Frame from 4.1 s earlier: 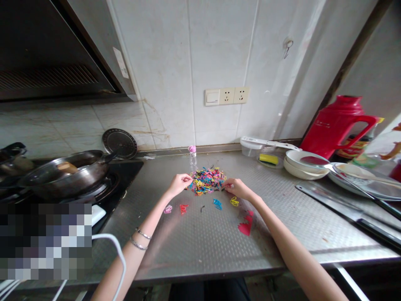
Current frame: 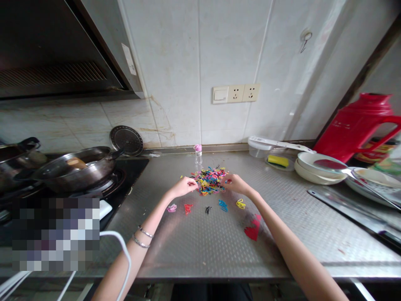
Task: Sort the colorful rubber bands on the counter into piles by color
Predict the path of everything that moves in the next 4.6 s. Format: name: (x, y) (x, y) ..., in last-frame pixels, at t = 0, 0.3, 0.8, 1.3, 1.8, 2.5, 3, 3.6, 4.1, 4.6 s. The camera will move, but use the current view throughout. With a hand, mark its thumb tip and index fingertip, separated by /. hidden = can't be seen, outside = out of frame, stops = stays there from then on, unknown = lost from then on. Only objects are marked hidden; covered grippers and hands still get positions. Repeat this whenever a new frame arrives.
red rubber band: hidden hidden hidden hidden hidden (226, 186) (225, 187) (185, 195) (181, 195) hidden
left hand: (198, 187)/(198, 190) (188, 178)/(189, 181) (179, 179)/(180, 180) (184, 179)/(185, 179) (192, 186)/(193, 187) (204, 198)/(205, 199) (196, 187)/(197, 187) (184, 181)/(184, 182) (183, 182)/(184, 182) (188, 187)/(186, 187)
right hand: (223, 184)/(221, 185) (215, 192)/(214, 195) (213, 196)/(210, 200) (217, 190)/(215, 194) (223, 187)/(220, 190) (228, 190)/(223, 190) (228, 190)/(222, 191) (190, 199)/(182, 200) (185, 200)/(179, 200) (228, 182)/(224, 182)

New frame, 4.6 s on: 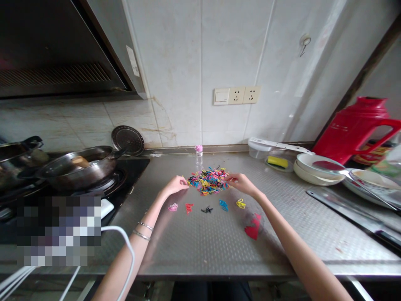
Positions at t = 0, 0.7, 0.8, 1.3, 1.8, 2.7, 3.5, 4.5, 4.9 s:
red rubber band: hidden hidden (185, 181) (187, 204) hidden hidden hidden hidden hidden
left hand: (189, 187)/(187, 187) (184, 183)/(185, 184) (184, 181)/(184, 183) (185, 204)/(185, 204) (186, 187)/(186, 189) (180, 188)/(180, 191) (199, 197)/(199, 196) (201, 192)/(202, 194) (202, 190)/(201, 192)
right hand: (229, 182)/(225, 182) (232, 185)/(226, 185) (232, 185)/(226, 185) (222, 190)/(217, 190) (200, 192)/(196, 189) (189, 203)/(180, 201) (213, 186)/(209, 186) (215, 188)/(209, 188) (210, 194)/(205, 187)

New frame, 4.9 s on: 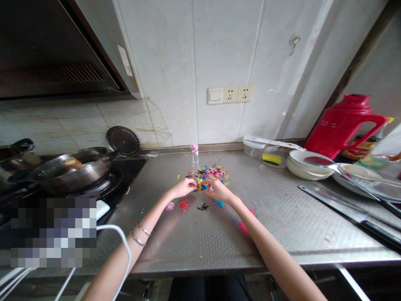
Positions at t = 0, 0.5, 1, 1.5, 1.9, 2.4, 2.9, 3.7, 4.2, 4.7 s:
yellow rubber band: hidden hidden hidden hidden hidden hidden hidden hidden (199, 185) (234, 200)
left hand: (197, 188)/(197, 190) (192, 193)/(192, 195) (184, 200)/(185, 199) (185, 188)/(185, 189) (190, 185)/(189, 186) (189, 179)/(190, 179) (193, 180)/(194, 180) (196, 190)/(197, 192) (199, 185)/(200, 188) (232, 203)/(233, 203)
right hand: (206, 192)/(200, 186) (208, 189)/(202, 189) (209, 189)/(204, 190) (224, 185)/(220, 186) (240, 198)/(233, 197) (236, 183)/(229, 181) (232, 184)/(228, 183) (238, 189)/(235, 189) (236, 182)/(233, 181) (228, 180)/(226, 177)

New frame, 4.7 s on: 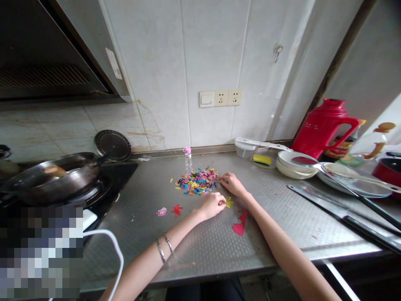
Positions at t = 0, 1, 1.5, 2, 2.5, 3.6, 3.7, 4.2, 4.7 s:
yellow rubber band: hidden hidden hidden (177, 188) (177, 188) (216, 195) (224, 199) hidden hidden
left hand: (225, 206)/(226, 206) (181, 182)/(181, 182) (173, 183)/(173, 182) (175, 190)/(176, 189) (175, 190)/(176, 191) (212, 195)/(213, 196) (221, 198)/(222, 199) (192, 183)/(195, 183) (169, 181)/(171, 181)
right hand: (221, 182)/(219, 179) (227, 178)/(226, 180) (233, 200)/(230, 201) (209, 178)/(207, 179) (215, 178)/(211, 179) (219, 177)/(215, 177) (219, 177)/(216, 177) (222, 178)/(218, 178) (220, 178)/(218, 179)

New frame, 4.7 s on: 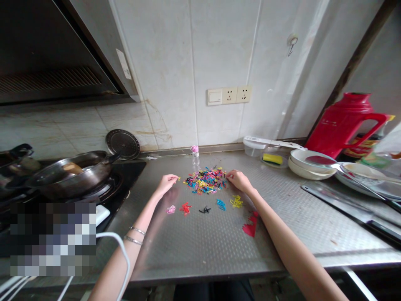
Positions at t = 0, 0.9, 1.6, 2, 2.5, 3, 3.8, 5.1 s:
left hand: (177, 179)/(179, 179) (173, 179)/(176, 178) (175, 179)/(178, 179) (174, 181)/(178, 180) (179, 181)/(177, 181) (179, 179)/(180, 180) (228, 193)/(227, 189) (178, 180)/(182, 179)
right hand: (229, 177)/(227, 178) (228, 173)/(226, 170) (198, 199)/(190, 198) (192, 199)/(187, 198) (215, 175)/(212, 175) (228, 170)/(224, 168) (229, 177)/(225, 176) (226, 186)/(222, 182)

